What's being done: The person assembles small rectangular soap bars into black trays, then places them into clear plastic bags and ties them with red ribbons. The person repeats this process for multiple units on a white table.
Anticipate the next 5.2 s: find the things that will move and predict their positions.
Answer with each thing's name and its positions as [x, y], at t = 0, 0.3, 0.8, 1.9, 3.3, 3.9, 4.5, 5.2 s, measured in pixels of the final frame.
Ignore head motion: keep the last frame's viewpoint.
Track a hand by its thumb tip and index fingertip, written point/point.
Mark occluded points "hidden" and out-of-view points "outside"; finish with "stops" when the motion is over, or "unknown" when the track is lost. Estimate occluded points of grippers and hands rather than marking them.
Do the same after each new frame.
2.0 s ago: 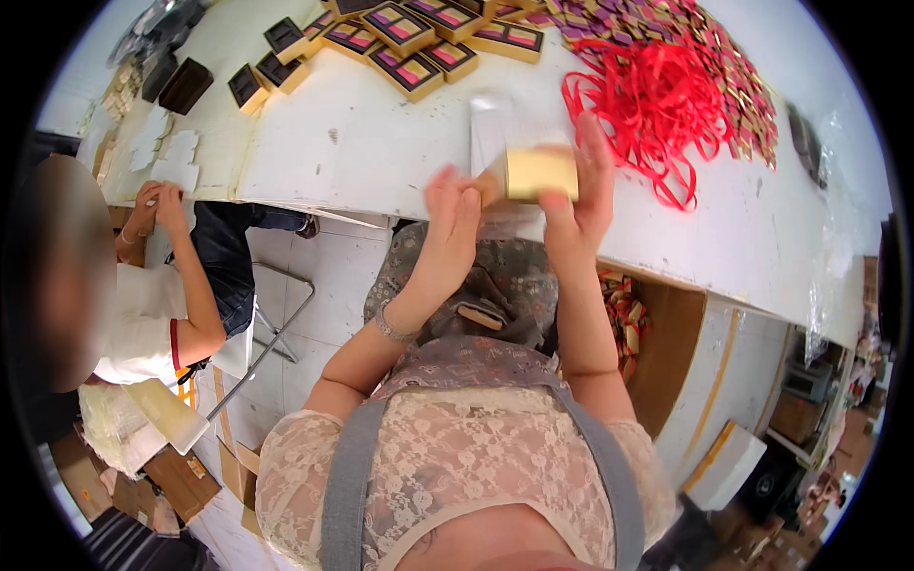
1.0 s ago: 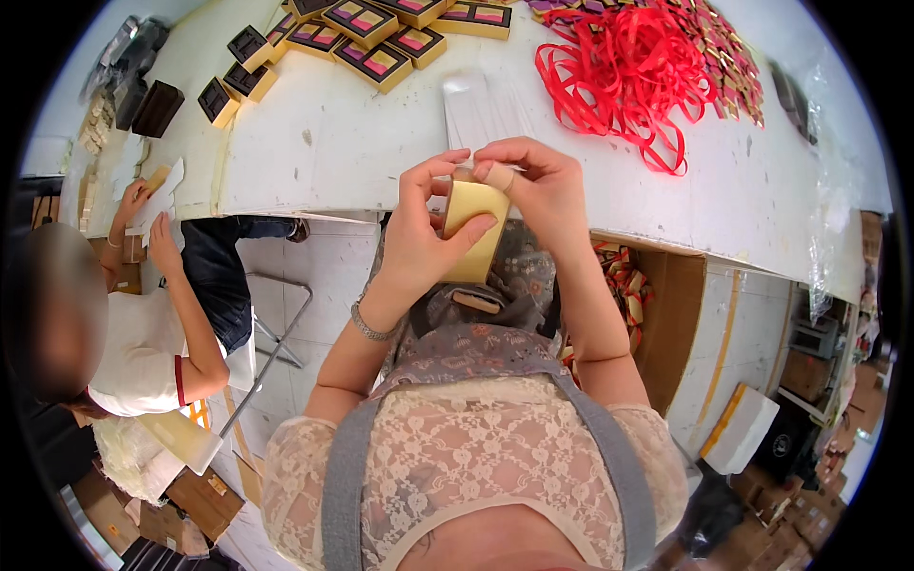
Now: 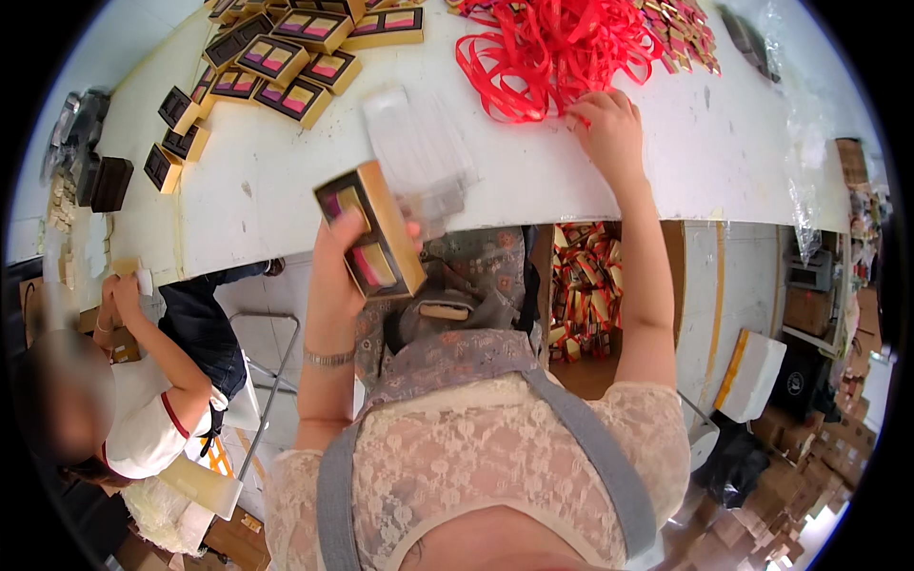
gold box with black tray and two bars: [371, 233] [419, 205] [412, 209] [381, 178] [354, 127] [375, 122] [368, 107] [579, 273]
clear plastic sleeve: [371, 233] [419, 205] [412, 209] [381, 178] [354, 127] [375, 122] [368, 107] [579, 273]
red ribbon loop: [560, 100] [573, 70] [485, 117] [402, 171] [316, 91] [332, 81] [327, 72] [579, 268]
left hand: [355, 205]/[384, 184] [384, 169]/[394, 146] [374, 173]/[393, 150] [335, 117]/[344, 104] [335, 95]/[286, 97] [353, 89]/[310, 87] [351, 82]/[303, 80] [433, 224]/[406, 183]
right hand: [576, 113]/[578, 102] [579, 48]/[569, 60] [462, 154]/[488, 145] [425, 222]/[427, 209] [425, 171]/[413, 181] [438, 169]/[445, 182] [432, 151]/[442, 165] [529, 194]/[534, 196]

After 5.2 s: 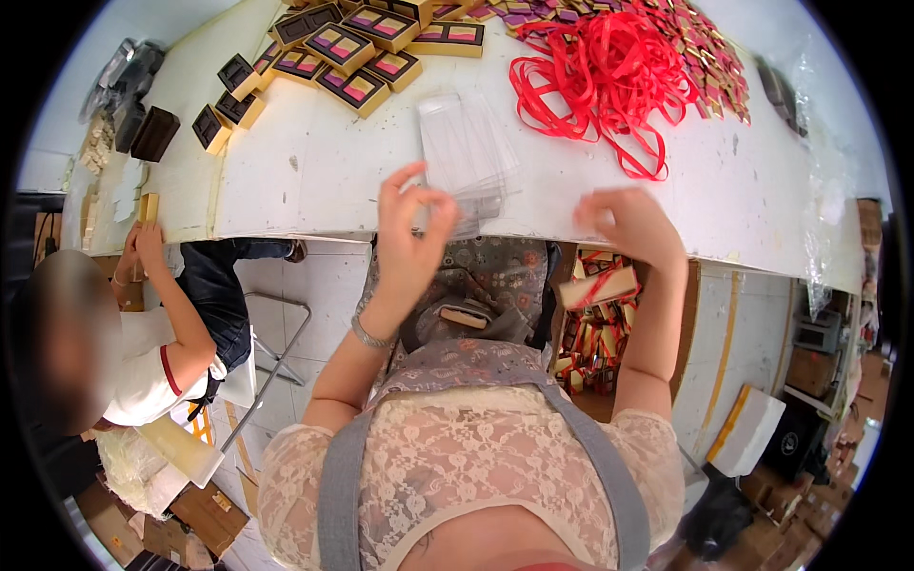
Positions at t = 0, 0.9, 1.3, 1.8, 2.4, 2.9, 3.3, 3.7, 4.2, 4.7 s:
gold box with black tray and two bars: [340, 47] [340, 47] [340, 47] [340, 47] [340, 47] [342, 45] [358, 163] [380, 167] [453, 225] [454, 242]
clear plastic sleeve: [460, 150] [451, 169] [439, 175] [441, 229] [406, 244] [276, 211] [272, 164] [358, 154] [453, 225] [454, 238]
left hand: [472, 219]/[453, 177] [378, 123]/[395, 108] [429, 165]/[410, 123] [436, 203]/[411, 180] [393, 204]/[377, 171] [219, 191]/[249, 158] [209, 174]/[238, 130] [292, 146]/[343, 108] [458, 197]/[438, 162] [466, 226]/[430, 178]
right hand: [563, 207]/[566, 210] [467, 183]/[477, 150] [438, 184]/[460, 118] [434, 178]/[435, 168] [409, 205]/[396, 186] [341, 73]/[348, 52] [411, 166]/[402, 148] [418, 226]/[456, 129] [459, 176]/[461, 155] [464, 184]/[460, 173]

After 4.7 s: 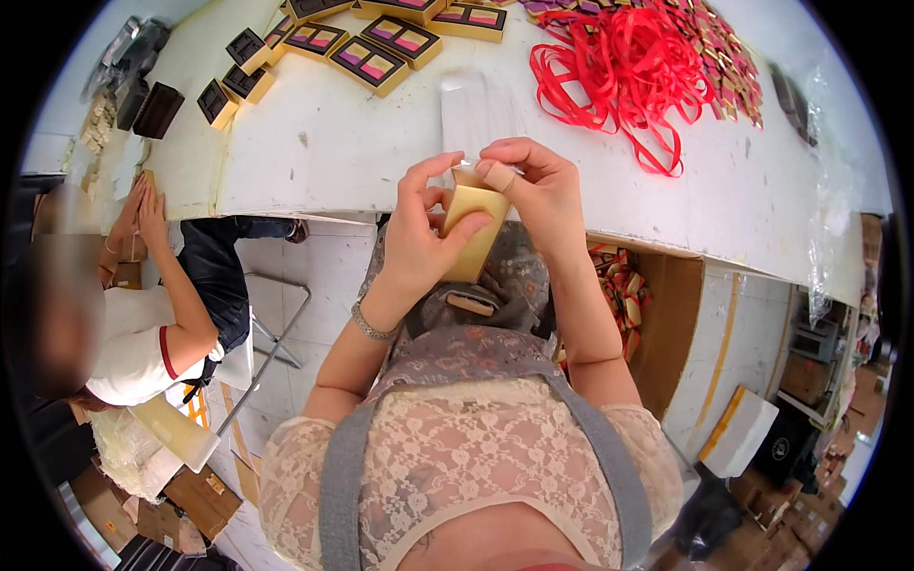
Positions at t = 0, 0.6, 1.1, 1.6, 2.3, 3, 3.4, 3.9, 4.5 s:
gold box with black tray and two bars: [471, 228] [479, 235] [471, 209] [468, 170] [498, 91] [484, 41] [433, 67] [420, 87] [434, 61]
clear plastic sleeve: [471, 224] [474, 236] [467, 210] [467, 172] [496, 91] [480, 42] [433, 68] [419, 87] [433, 60]
red ribbon loop: hidden hidden hidden [556, 93] [519, 38] [519, 26] [455, 51] [453, 57] [403, 3]
tangle of loose red ribbons: hidden hidden [568, 82] [567, 84] [577, 103] [613, 51] [569, 78] stops
left hand: [484, 213]/[450, 161] [483, 205]/[475, 171] [450, 196]/[472, 173] [449, 143]/[438, 98] [522, 47]/[499, 24] outside outside [422, 59]/outside [418, 16]/[417, 10]
right hand: [485, 169]/[480, 158] [501, 193]/[489, 173] [539, 164]/[545, 144] [560, 84]/[577, 95] [525, 30]/[522, 18] [518, 86]/[515, 78] [509, 112]/[497, 101] [506, 166]/[496, 149] [477, 140]/[469, 138]

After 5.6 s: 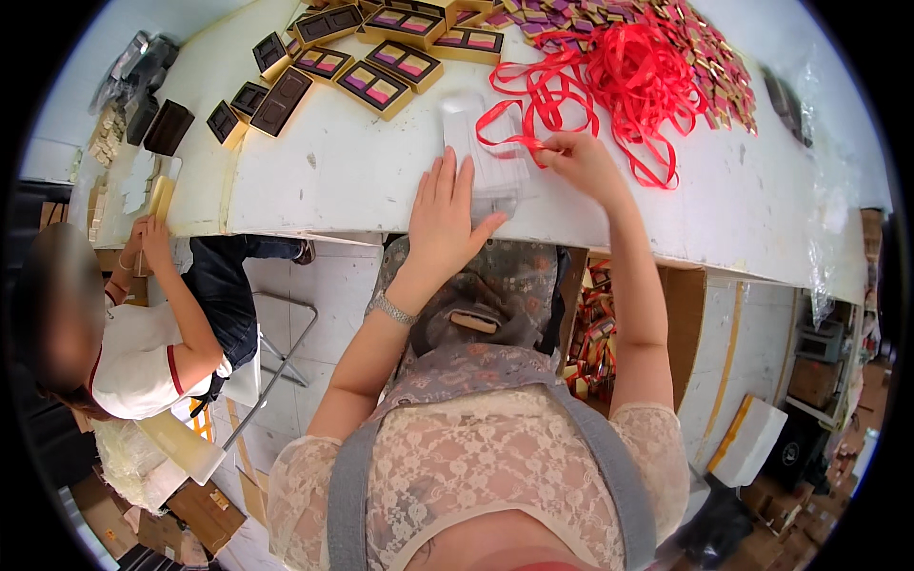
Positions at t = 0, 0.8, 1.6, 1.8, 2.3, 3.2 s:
clear plastic sleeve: [483, 154] [480, 159] [487, 193] [484, 244] [475, 240] [308, 252]
tangle of loose red ribbons: [531, 114] [537, 74] [553, 104] stops
left hand: [501, 214]/[468, 159] [457, 152]/[439, 124] [495, 216]/[458, 153] [484, 239]/[466, 188] [481, 250]/[456, 194] [280, 228]/[265, 197]
right hand: [546, 146]/[548, 142] [539, 108]/[550, 89] [490, 191]/[508, 149] [489, 195]/[493, 178] [489, 200]/[476, 185] [375, 130]/[376, 99]

